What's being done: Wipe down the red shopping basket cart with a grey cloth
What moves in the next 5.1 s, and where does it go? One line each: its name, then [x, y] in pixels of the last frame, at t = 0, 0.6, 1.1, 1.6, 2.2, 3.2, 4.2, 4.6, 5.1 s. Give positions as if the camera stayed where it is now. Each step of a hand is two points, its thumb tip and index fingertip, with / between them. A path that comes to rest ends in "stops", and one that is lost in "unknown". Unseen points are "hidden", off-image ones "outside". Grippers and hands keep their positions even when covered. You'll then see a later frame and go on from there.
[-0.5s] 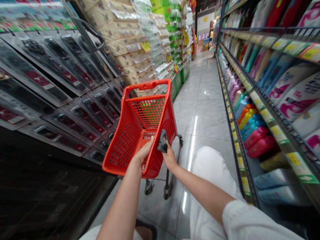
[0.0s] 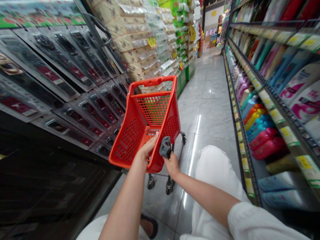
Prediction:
grey cloth: [166, 147] [167, 151] [165, 155] [163, 156] [165, 116] [163, 145] [167, 154] [155, 150] [173, 134]
left hand: [159, 132]/[166, 137] [160, 136]/[165, 139] [160, 134]/[165, 139] [159, 131]/[166, 137] [148, 133]/[165, 136] [148, 130]/[168, 133] [152, 133]/[166, 138] [140, 148]/[138, 156] [160, 143]/[159, 153]
right hand: [161, 154]/[162, 146] [161, 157]/[163, 149] [161, 158]/[162, 148] [162, 159]/[163, 147] [170, 121]/[163, 114] [167, 154]/[160, 138] [163, 156]/[164, 146] [158, 156]/[150, 147] [173, 137]/[169, 128]

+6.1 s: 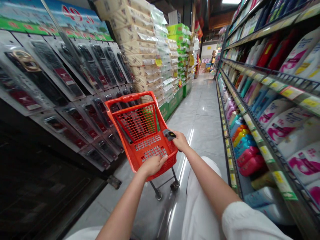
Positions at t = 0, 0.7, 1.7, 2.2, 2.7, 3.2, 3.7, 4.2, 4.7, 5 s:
red shopping basket cart: [144, 137] [140, 137] [142, 132] [142, 132] [142, 132] [141, 133] [141, 133] stops
grey cloth: [169, 135] [168, 141] [177, 146] [178, 152] [177, 154] [181, 145] [178, 142] [167, 152] [179, 143] [170, 157]
left hand: [168, 155]/[163, 168] [166, 151]/[163, 162] [167, 148]/[162, 160] [168, 147]/[165, 157] [169, 147]/[165, 157] [168, 145]/[167, 156] [163, 139]/[169, 156] [157, 137]/[165, 153] [159, 136]/[174, 152] [161, 136]/[175, 150]
right hand: [173, 139]/[166, 131] [172, 147]/[165, 139] [175, 145]/[173, 144] [175, 148]/[175, 148] [175, 149]/[175, 149] [179, 143]/[179, 140] [175, 146]/[174, 142] [166, 155]/[165, 149] [178, 140]/[179, 139] [169, 153]/[171, 151]

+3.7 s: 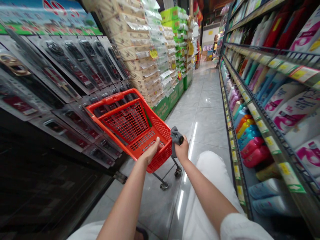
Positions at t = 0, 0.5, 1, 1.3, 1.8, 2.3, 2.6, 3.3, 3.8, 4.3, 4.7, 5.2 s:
grey cloth: [175, 138] [164, 149] [177, 139] [168, 153] [165, 157] [177, 145] [176, 146] [173, 149] [169, 151] [162, 166] [179, 147] [164, 152]
left hand: [159, 136]/[167, 153] [153, 134]/[162, 150] [155, 133]/[171, 148] [157, 133]/[172, 147] [169, 142]/[168, 148] [169, 142]/[169, 149] [171, 141]/[170, 148] [171, 141]/[169, 147] [170, 141]/[168, 147] [171, 141]/[169, 147] [156, 137]/[157, 142] [138, 146]/[140, 151]
right hand: [172, 142]/[172, 139] [164, 152]/[162, 146] [176, 136]/[177, 135] [167, 149]/[169, 147] [163, 156]/[164, 154] [174, 144]/[173, 143] [173, 148]/[172, 145] [170, 156]/[169, 149] [169, 162]/[167, 150] [162, 171]/[160, 158] [177, 151]/[178, 142] [171, 164]/[159, 149]

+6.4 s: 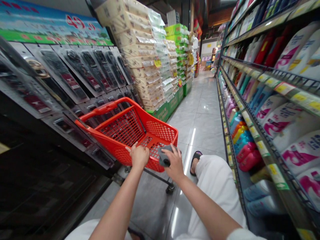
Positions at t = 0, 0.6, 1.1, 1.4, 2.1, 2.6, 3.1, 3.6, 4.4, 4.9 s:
red shopping basket cart: [135, 135] [138, 132] [136, 133] [135, 132] [133, 132] [131, 133] [130, 135] [127, 137] [119, 147] [106, 156]
grey cloth: [165, 156] [181, 136] [177, 144] [183, 146] [177, 148] [173, 138] [174, 139] [174, 140] [177, 136] [168, 140]
left hand: [147, 148]/[149, 153] [158, 150]/[151, 155] [160, 151]/[153, 153] [160, 150]/[153, 153] [161, 148]/[155, 150] [162, 145]/[157, 148] [162, 144]/[156, 150] [165, 144]/[159, 149] [154, 151]/[149, 156] [148, 151]/[140, 161]
right hand: [165, 159]/[163, 150] [177, 137]/[178, 133] [173, 143]/[175, 141] [180, 145]/[182, 142] [173, 147]/[173, 144] [171, 139]/[171, 135] unknown

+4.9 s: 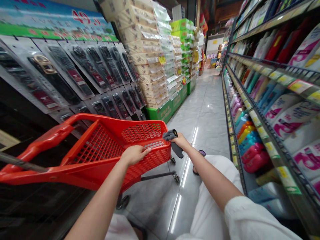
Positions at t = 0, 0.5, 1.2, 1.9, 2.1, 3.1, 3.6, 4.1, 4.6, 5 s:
grey cloth: [171, 138] [176, 146] [174, 138] [172, 152] [172, 143] [172, 152] [166, 137] [160, 136] [157, 138] [179, 134]
left hand: [152, 149]/[144, 158] [151, 148]/[143, 158] [152, 146]/[145, 155] [154, 142]/[149, 149] [155, 142]/[148, 150] [156, 140]/[150, 148] [158, 133]/[156, 145] [141, 140]/[141, 150] [142, 139]/[142, 151] [142, 140]/[143, 152]
right hand: [169, 139]/[166, 138] [175, 143]/[175, 141] [171, 140]/[171, 139] [171, 148]/[171, 146] [171, 144]/[171, 140] [171, 149]/[171, 148] [169, 142]/[163, 134] [162, 144]/[154, 134] [161, 145]/[154, 135] [179, 132]/[177, 127]

